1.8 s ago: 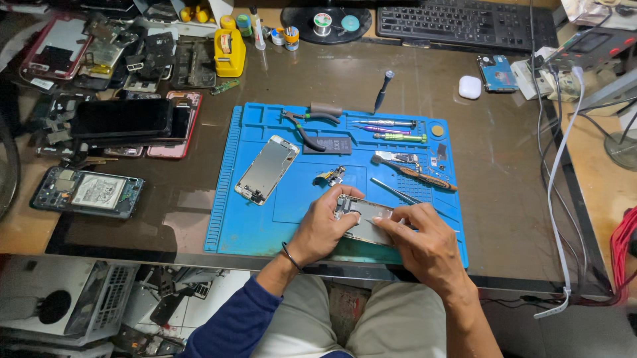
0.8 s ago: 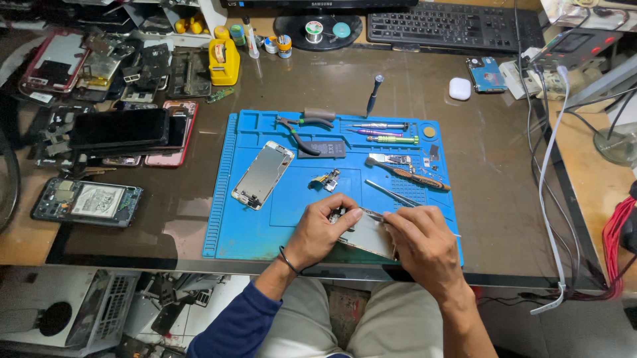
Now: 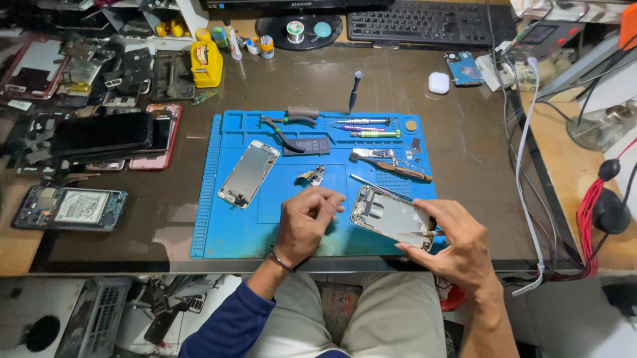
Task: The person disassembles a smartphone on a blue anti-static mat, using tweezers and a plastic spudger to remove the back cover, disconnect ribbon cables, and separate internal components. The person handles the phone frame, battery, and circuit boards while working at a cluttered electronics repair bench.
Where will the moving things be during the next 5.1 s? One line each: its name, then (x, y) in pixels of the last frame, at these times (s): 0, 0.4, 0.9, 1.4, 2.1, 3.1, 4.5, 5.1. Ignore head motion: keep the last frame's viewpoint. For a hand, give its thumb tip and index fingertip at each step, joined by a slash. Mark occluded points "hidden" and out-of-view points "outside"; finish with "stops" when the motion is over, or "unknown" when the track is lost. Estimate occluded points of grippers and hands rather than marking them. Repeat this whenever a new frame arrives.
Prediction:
smartphone rear housing frame: (392, 218) (365, 229) (356, 203) (352, 210) (355, 210) (339, 205) (332, 194) (335, 203)
silver-handled pry blade: hidden hidden (420, 204) (408, 247) (403, 203) (421, 218) (401, 220) (433, 214)
left hand: (338, 197)/(332, 217) (349, 196)/(362, 192) (350, 205)/(353, 181) (349, 212)/(342, 162) (328, 207)/(330, 199) (324, 221)/(316, 217) (326, 202)/(322, 165) (347, 223)/(324, 171)
right hand: (401, 240)/(415, 202) (378, 246)/(381, 205) (420, 206)/(416, 191) (404, 244)/(392, 237) (384, 195)/(374, 184) (390, 207)/(392, 201) (373, 206)/(367, 198) (399, 200)/(397, 193)

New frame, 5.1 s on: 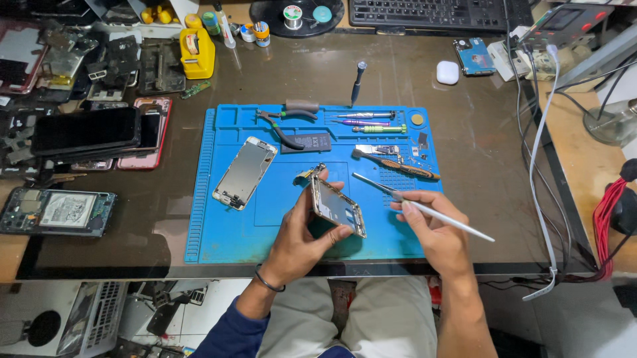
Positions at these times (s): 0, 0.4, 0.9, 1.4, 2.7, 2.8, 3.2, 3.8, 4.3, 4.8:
smartphone rear housing frame: (337, 207) (331, 209) (329, 209) (329, 207) (330, 201) (331, 201) (334, 215) (334, 224) stops
silver-handled pry blade: (442, 218) (466, 208) (404, 174) (376, 135) (385, 147) stops
metal tweezers: (382, 187) (382, 187) (382, 187) (382, 187) (411, 225) (404, 228) (386, 243) (385, 247) (386, 249) (395, 268)
left hand: (350, 229)/(325, 172) (341, 233)/(323, 176) (340, 232)/(320, 175) (342, 232)/(322, 174) (342, 223)/(325, 173) (343, 221)/(324, 172) (353, 242)/(329, 187) (351, 246)/(330, 201) stops
right hand: (405, 202)/(403, 194) (452, 195)/(445, 173) (402, 217)/(397, 161) (385, 144)/(386, 146) (385, 210)/(383, 201) (380, 213)/(375, 207) (364, 225)/(360, 215) (365, 225)/(358, 217) (366, 232)/(359, 217) (386, 254)/(364, 234)

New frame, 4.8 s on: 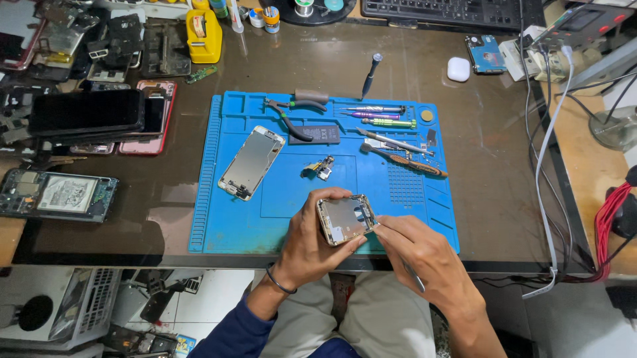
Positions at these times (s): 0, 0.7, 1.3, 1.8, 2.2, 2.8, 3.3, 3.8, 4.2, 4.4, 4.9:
smartphone rear housing frame: (346, 219) (345, 217) (345, 214) (346, 213) (342, 207) (348, 198) (343, 200) stops
metal tweezers: (405, 265) (408, 269) (409, 250) (419, 254) (439, 229) (438, 197) (432, 201) (423, 197) (424, 201) (423, 203) (425, 211)
left hand: (363, 238)/(342, 196) (361, 236)/(344, 193) (361, 235)/(344, 191) (357, 234)/(344, 188) (353, 231)/(338, 176) (349, 200)/(347, 163) (344, 199)/(340, 168) (343, 200)/(339, 174) (342, 200)/(339, 177) stops
right hand: (394, 250)/(373, 229) (396, 244)/(372, 228) (401, 227)/(376, 222) (398, 232)/(379, 227) (404, 219)/(406, 207) (405, 196)/(418, 189) (397, 196)/(399, 191) (394, 194)/(393, 190) (393, 197)/(393, 193) (393, 199)/(393, 194) (392, 204)/(390, 198)

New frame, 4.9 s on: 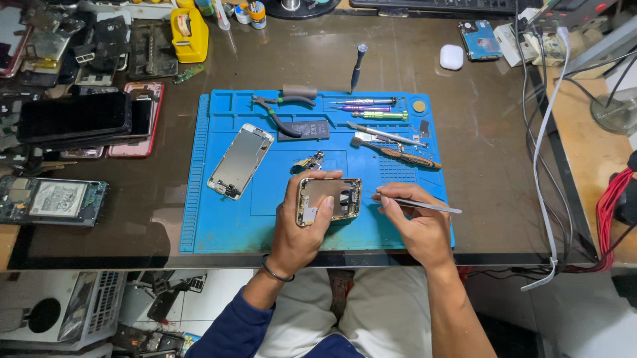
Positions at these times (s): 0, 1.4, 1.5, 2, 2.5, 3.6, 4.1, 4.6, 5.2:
metal tweezers: (415, 204) (424, 190) (420, 188) (412, 186) (414, 185) (412, 186) (407, 187) (406, 188) (406, 192)
right hand: (382, 198)/(380, 192) (394, 191)/(396, 190) (390, 192)/(395, 189) (385, 191)/(388, 188) (386, 190)/(390, 187) (386, 192)/(388, 188) (382, 194)/(383, 190) (381, 195)/(382, 192) (380, 201)/(383, 198)

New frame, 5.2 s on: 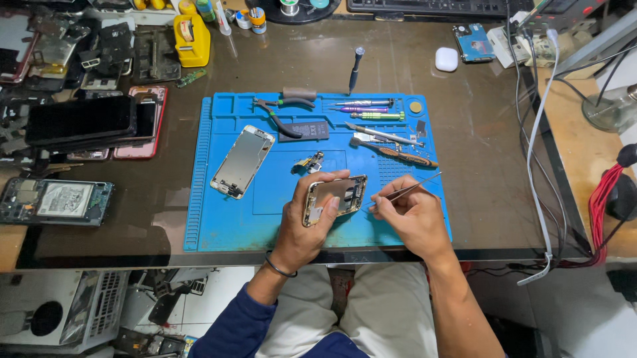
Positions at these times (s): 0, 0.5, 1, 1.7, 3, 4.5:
smartphone rear housing frame: (334, 200) (336, 203) (334, 202) (338, 203) (343, 223) (345, 221)
metal tweezers: (403, 190) (407, 196) (408, 196) (406, 196) (405, 207) (396, 198)
left hand: (336, 199)/(333, 177) (339, 201)/(337, 182) (339, 201)/(336, 180) (340, 202)/(339, 182) (325, 246)/(333, 239) (330, 239)/(340, 208)
right hand: (378, 199)/(380, 196) (378, 201)/(382, 199) (381, 200)/(386, 199) (379, 201)/(382, 199) (377, 208)/(380, 211) (369, 209)/(372, 209)

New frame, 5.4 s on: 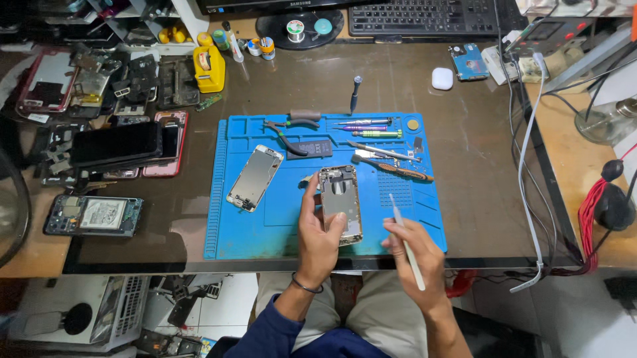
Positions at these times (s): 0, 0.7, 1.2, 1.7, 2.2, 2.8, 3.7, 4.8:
smartphone rear housing frame: (340, 205) (334, 216) (344, 225) (340, 211) (339, 206) stops
metal tweezers: (407, 244) (380, 240) (398, 246) (384, 251) (388, 265) (389, 264) (390, 262) (384, 247)
left hand: (341, 213)/(316, 175) (342, 230)/(299, 185) (325, 222)/(321, 182) (328, 197)/(325, 168) (329, 196)/(320, 163) (333, 192)/(324, 160) (334, 189)/(324, 157) (337, 189)/(334, 157)
right hand: (391, 240)/(385, 227) (343, 265)/(366, 213) (372, 273)/(380, 223) (372, 248)/(371, 233) (375, 259)/(372, 239) (376, 257)/(371, 243) (376, 258)/(372, 245) (373, 243)/(366, 231)

